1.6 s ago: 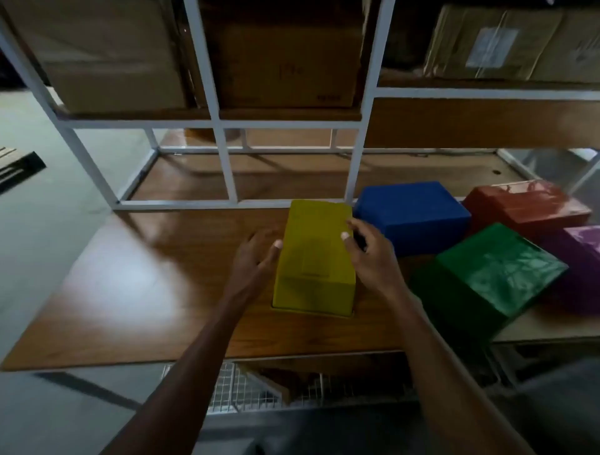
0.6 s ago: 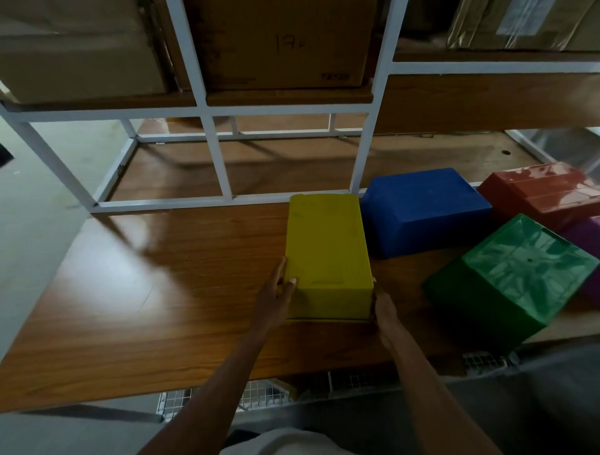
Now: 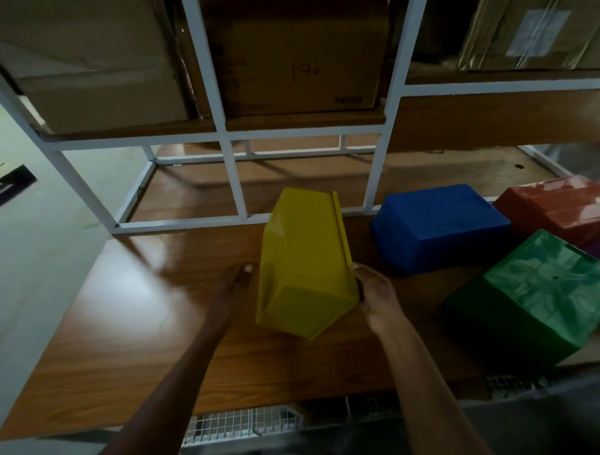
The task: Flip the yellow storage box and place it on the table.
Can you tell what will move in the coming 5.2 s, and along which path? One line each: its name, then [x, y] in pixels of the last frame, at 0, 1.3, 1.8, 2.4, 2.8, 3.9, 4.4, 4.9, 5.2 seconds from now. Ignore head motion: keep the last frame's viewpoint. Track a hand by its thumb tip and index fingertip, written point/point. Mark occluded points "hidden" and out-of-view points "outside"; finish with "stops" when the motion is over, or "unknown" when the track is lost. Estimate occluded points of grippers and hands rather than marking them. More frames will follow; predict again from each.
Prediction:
yellow storage box: [306, 263] [235, 274] [204, 276] [88, 275] [73, 278] [73, 280] stops
left hand: [249, 269]/[256, 266] [184, 275]/[195, 261] [147, 275]/[158, 260] [25, 273]/[46, 261] [10, 277]/[30, 264] [11, 275]/[32, 266] stops
right hand: [353, 268]/[343, 264] [281, 256]/[278, 255] [257, 255]/[256, 251] [145, 257]/[137, 253] [129, 263]/[130, 255] [125, 265]/[133, 256] [128, 269]/[136, 259] [126, 269]/[135, 259] [123, 268]/[132, 259]

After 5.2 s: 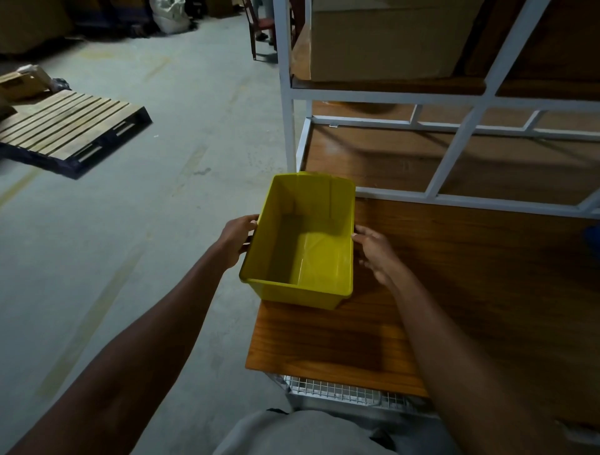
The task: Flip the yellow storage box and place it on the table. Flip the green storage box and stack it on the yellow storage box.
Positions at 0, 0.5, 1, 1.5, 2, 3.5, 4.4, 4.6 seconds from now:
left hand: [252, 224]/[264, 218] [297, 204]/[299, 196] [509, 302]/[517, 299] outside outside outside outside outside
right hand: [353, 234]/[352, 225] [408, 262]/[405, 250] outside outside outside outside outside outside

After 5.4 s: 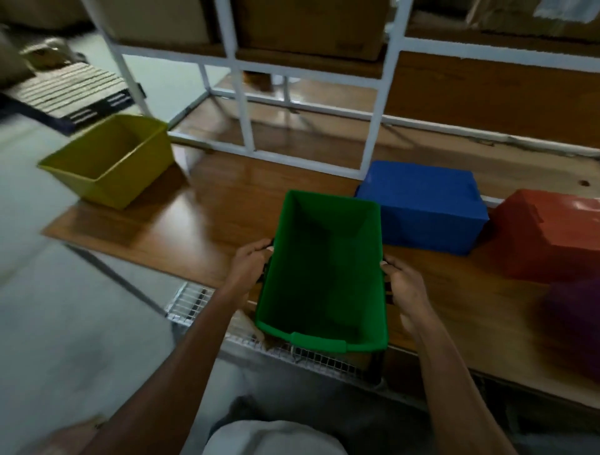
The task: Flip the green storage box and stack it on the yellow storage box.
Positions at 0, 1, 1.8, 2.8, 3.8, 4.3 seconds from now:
green storage box: [325, 270] [120, 178] [66, 107] [89, 133] [96, 140] [95, 140]
left hand: [269, 256]/[279, 246] [50, 161]/[68, 154] [12, 82]/[33, 81] [50, 119]/[69, 116] [57, 129]/[76, 125] [44, 109]/[57, 111]
right hand: [384, 262]/[372, 255] [165, 151]/[159, 154] [106, 91]/[99, 91] [117, 125]/[124, 127] [123, 136]/[137, 138] [124, 139]/[135, 138]

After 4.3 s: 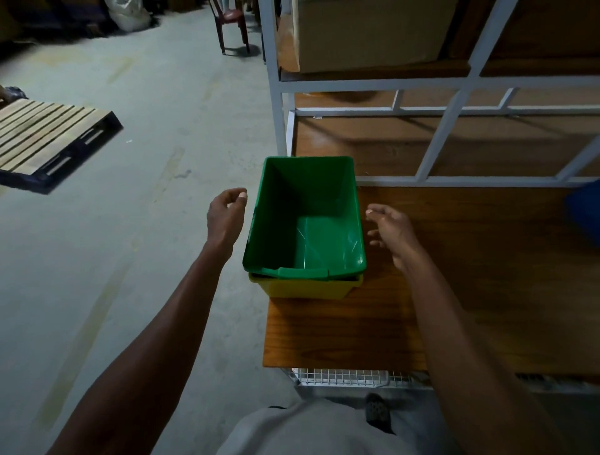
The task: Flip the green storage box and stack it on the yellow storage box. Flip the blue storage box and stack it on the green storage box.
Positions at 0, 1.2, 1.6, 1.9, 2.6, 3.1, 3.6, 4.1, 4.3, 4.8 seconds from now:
blue storage box: [585, 211] [585, 211] [585, 211] [585, 211] [571, 232] [577, 246] [587, 251] outside outside [596, 247]
left hand: [240, 195]/[242, 191] outside outside outside outside outside outside outside outside outside
right hand: [371, 212]/[368, 205] outside outside outside outside outside outside outside outside outside

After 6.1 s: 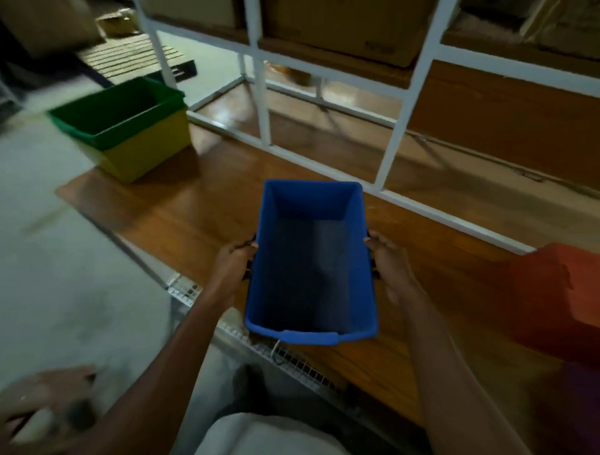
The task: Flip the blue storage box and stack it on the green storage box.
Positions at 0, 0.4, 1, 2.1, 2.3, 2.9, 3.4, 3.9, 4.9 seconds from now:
blue storage box: [312, 261] [224, 245] [128, 168] [131, 86] [107, 98] [66, 106] [88, 72] [72, 71] [78, 70]
left hand: [255, 246]/[265, 239] [160, 240]/[171, 225] [68, 152]/[83, 143] [57, 4]/[73, 1] outside [90, 36]/[107, 19] [88, 27]/[98, 34] [59, 29]/[73, 39] [61, 45]/[75, 53]
right hand: [367, 236]/[358, 229] [278, 211]/[274, 205] [187, 140]/[181, 144] [158, 63]/[165, 62] [135, 63]/[136, 58] [92, 54]/[97, 40] [115, 54]/[144, 43] [116, 64]/[124, 67] [113, 59]/[111, 61]

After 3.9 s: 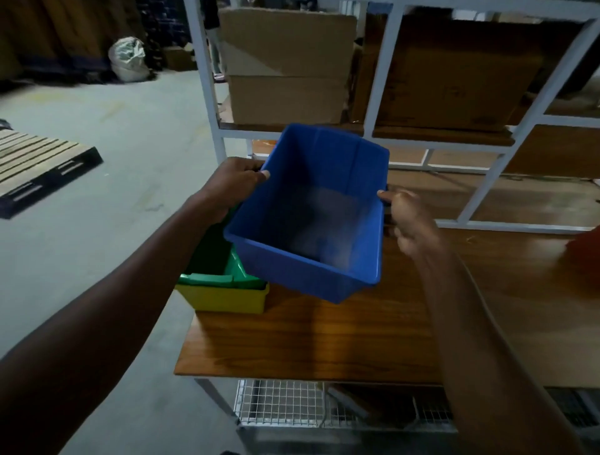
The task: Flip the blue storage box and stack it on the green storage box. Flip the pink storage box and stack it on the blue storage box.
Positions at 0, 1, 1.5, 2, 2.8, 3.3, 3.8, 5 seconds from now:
blue storage box: [313, 212] [223, 205] [226, 218] [228, 223] [231, 226] [231, 226] hidden hidden
left hand: [267, 170]/[274, 176] [172, 181]/[187, 187] [179, 201]/[191, 206] [179, 209]/[193, 210] [214, 180]/[218, 176] [395, 266]/[406, 274] [534, 338]/[546, 347] outside
right hand: [379, 191]/[369, 192] [274, 183]/[264, 185] [276, 203]/[274, 200] [274, 212]/[274, 210] [311, 229]/[310, 223] [463, 335]/[455, 326] outside outside

